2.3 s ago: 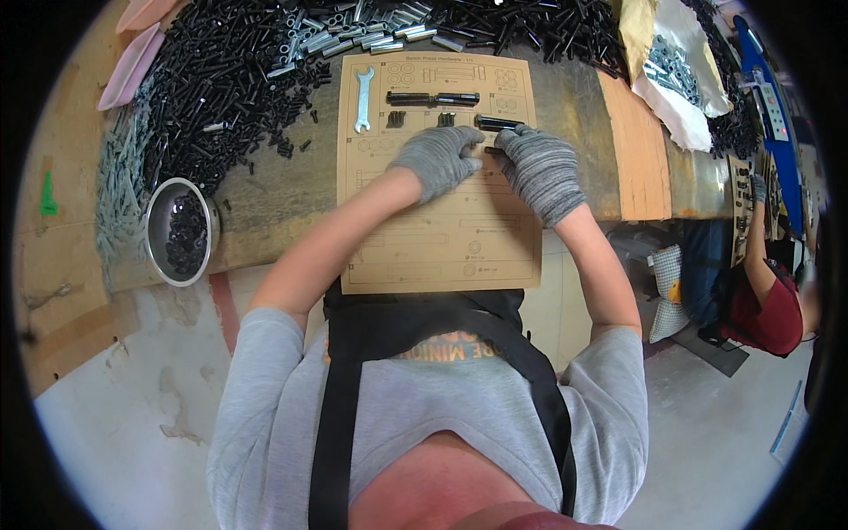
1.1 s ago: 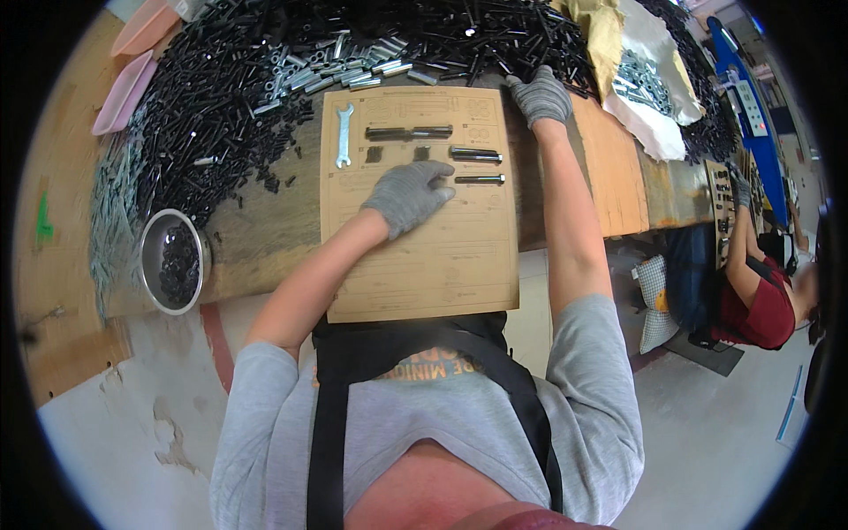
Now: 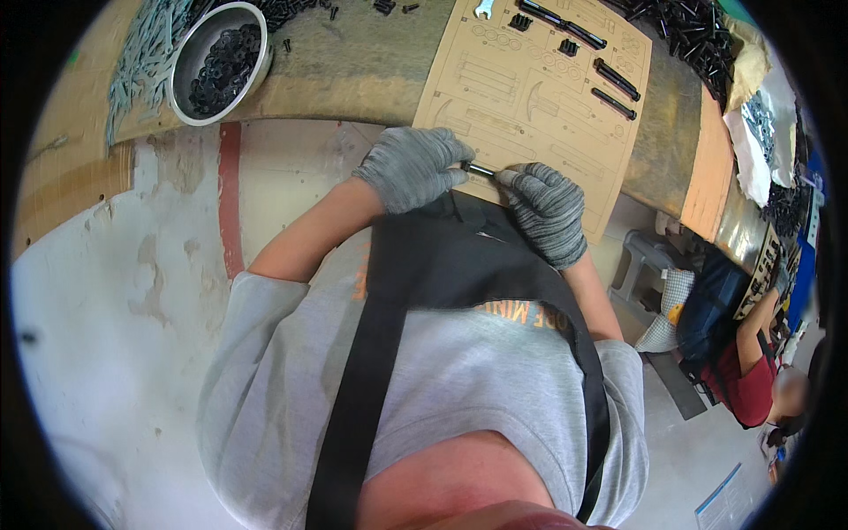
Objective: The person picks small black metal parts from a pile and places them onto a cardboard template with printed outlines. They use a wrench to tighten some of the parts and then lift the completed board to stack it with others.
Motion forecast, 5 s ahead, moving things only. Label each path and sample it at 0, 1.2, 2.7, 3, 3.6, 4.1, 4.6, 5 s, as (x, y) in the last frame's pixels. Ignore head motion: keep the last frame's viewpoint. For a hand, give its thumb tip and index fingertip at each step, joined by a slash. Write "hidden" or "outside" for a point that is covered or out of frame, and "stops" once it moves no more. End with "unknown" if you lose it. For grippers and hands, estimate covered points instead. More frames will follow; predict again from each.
black T-shaped anchor bolt: hidden hidden outside (567, 125) stops
black T-shaped anchor bolt: hidden hidden hidden hidden hidden outside (484, 91) (480, 138)
left hand: (463, 179)/(461, 154) outside outside (521, 123)/(529, 123) outside outside (430, 47)/(450, 49) (438, 148)/(442, 113)
right hand: (507, 190)/(503, 178) outside (637, 86)/(645, 65) (601, 143)/(601, 127) (629, 154)/(632, 149) (661, 134)/(657, 128) (539, 124)/(542, 109) (526, 162)/(531, 150)

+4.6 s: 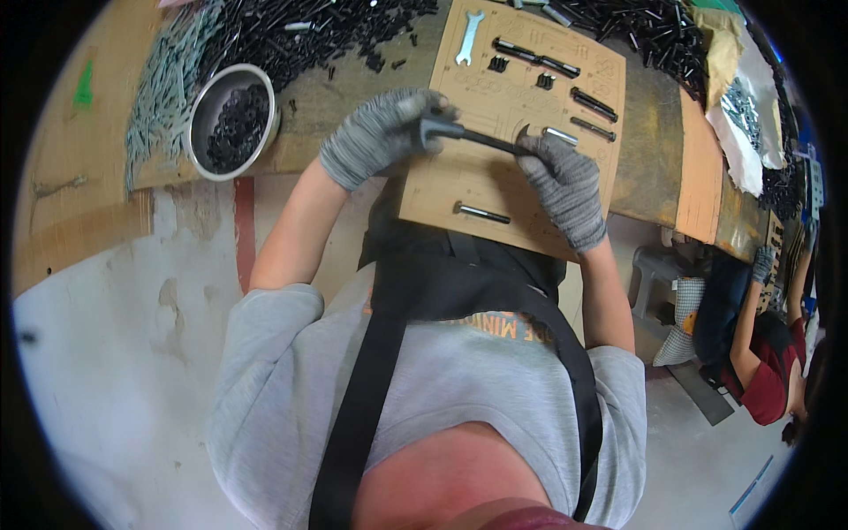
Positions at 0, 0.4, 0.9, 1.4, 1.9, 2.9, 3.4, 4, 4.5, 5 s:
printed cardboard template: (517, 127) (517, 127) (517, 127) (521, 126) (580, 168) (690, 225) (697, 221) (743, 252) stops
black T-shaped anchor bolt: (537, 146) (537, 146) (545, 151) (735, 280) stops
black T-shaped anchor bolt: (470, 136) (475, 180) (693, 283) stops
left hand: (416, 102)/(436, 100) (436, 193)/(436, 160) (397, 182)/(387, 179) (404, 183)/(405, 170) (472, 213)/(475, 192) (653, 274)/(646, 265) (655, 275)/(648, 275) unknown
right hand: (523, 161)/(525, 145) (517, 198)/(521, 185) (572, 169)/(576, 155) (586, 238)/(588, 230) (616, 265)/(622, 254) (698, 289)/(703, 283) (697, 313)/(695, 293) (740, 141)/(725, 117) unknown

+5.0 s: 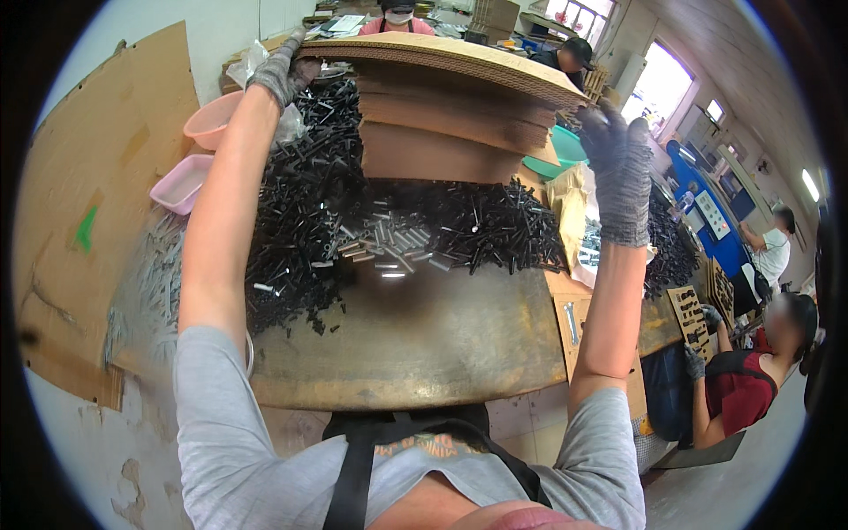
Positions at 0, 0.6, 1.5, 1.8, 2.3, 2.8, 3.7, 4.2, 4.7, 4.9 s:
bundle of printed cardboard sheets: (444, 56) (452, 51) (468, 77) (457, 184) (448, 245) (454, 253) (479, 295) (422, 355) (418, 366) (418, 358)
left hand: (305, 31)/(306, 47) (295, 83)/(297, 64) (348, 98)/(344, 80) (352, 193)/(349, 169) (359, 248)/(353, 225) (379, 259)/(368, 233) (377, 370)/(400, 344) (366, 398)/(357, 371) (365, 402)/(353, 370) (337, 378)/(327, 361)
right hand: (629, 112)/(599, 99) (585, 107)/(574, 98) (558, 139)/(566, 125) (551, 250)/(561, 224) (511, 310)/(533, 277) (526, 296)/(554, 269) (542, 363)/(543, 328) (482, 384)/(480, 368) (370, 336)/(373, 301) (364, 336)/(367, 303)

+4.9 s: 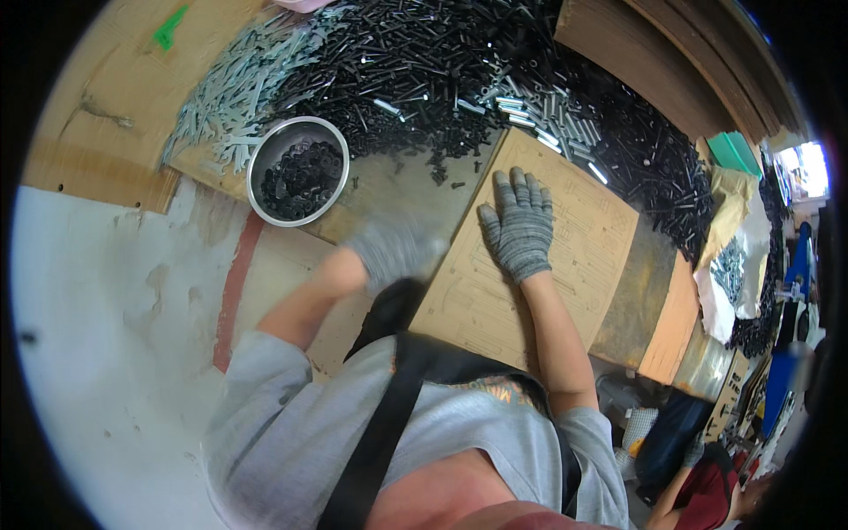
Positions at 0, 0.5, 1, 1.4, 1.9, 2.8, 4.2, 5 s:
pair of black bolts: hidden hidden (450, 89) (543, 232) (550, 198) (543, 193) (541, 192) (550, 200)
pair of black bolts: hidden hidden hidden (548, 244) (552, 243) (552, 243) (593, 236) (581, 219)
left hand: (438, 244)/(431, 218) (401, 89)/(393, 69) (463, 93)/(459, 90) (539, 230)/(533, 217) (540, 195)/(541, 183) (500, 155)/(499, 139) (533, 201)/(533, 177) (547, 208)/(548, 181)
right hand: (486, 208)/(505, 173) (485, 209)/(503, 175) (486, 204)/(512, 167) (553, 250)/(556, 239) (560, 218)/(568, 205) (561, 223)/(569, 213) (580, 237)/(587, 228) (577, 222)/(585, 207)

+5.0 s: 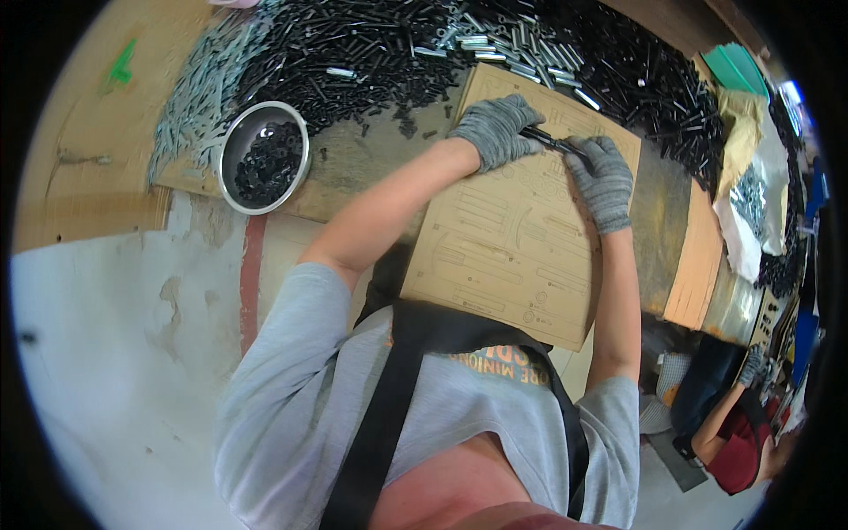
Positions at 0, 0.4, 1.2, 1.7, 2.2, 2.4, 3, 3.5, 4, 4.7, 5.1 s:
handful of small black screws: hidden hidden (415, 76) (550, 185) (536, 204) stops
left hand: (535, 144)/(532, 116) (424, 138)/(392, 95) (428, 75)/(423, 70) (550, 186)/(545, 174) (541, 164)/(523, 157) (555, 172)/(540, 157) (539, 180)/(541, 170) (530, 172)/(522, 164) (551, 181)/(551, 155) (545, 182)/(546, 164) (514, 184)/(505, 172)
right hand: (572, 156)/(578, 138) (638, 188)/(649, 180) (635, 188)/(638, 184) (572, 198)/(572, 182) (559, 203)/(560, 191) (567, 179)/(569, 177) (566, 182)/(569, 172) (563, 189)/(564, 189) (569, 171)/(570, 163) (561, 192)/(565, 182) (547, 203)/(551, 200)

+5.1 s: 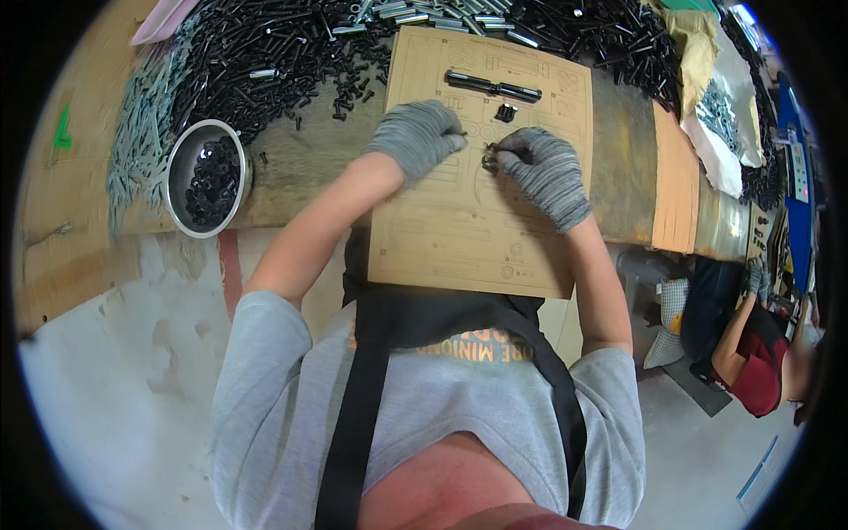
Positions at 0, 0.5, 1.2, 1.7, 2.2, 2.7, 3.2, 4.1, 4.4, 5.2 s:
handful of small black screws: (490, 158) (492, 159) (488, 152) (452, 103) (456, 103) (452, 105) (452, 105) (452, 105) hidden hidden
flat silver wrench: hidden hidden hidden hidden hidden hidden hidden hidden (169, 74) (488, 144)
left hand: (462, 140)/(451, 131) (461, 121)/(449, 106) (443, 124)/(432, 117) (452, 116)/(435, 106) (457, 115)/(455, 96) (447, 117)/(441, 95) (379, 120)/(374, 103) (171, 155)/(165, 151) (174, 92)/(175, 86) (500, 124)/(515, 133)
right hand: (501, 152)/(506, 148) (482, 106)/(484, 95) (496, 153)/(496, 148) (459, 95)/(461, 88) (474, 106)/(474, 98) (485, 117)/(488, 112) (448, 102)/(445, 76) (406, 180)/(404, 171) (385, 137)/(385, 126) (550, 140)/(531, 110)

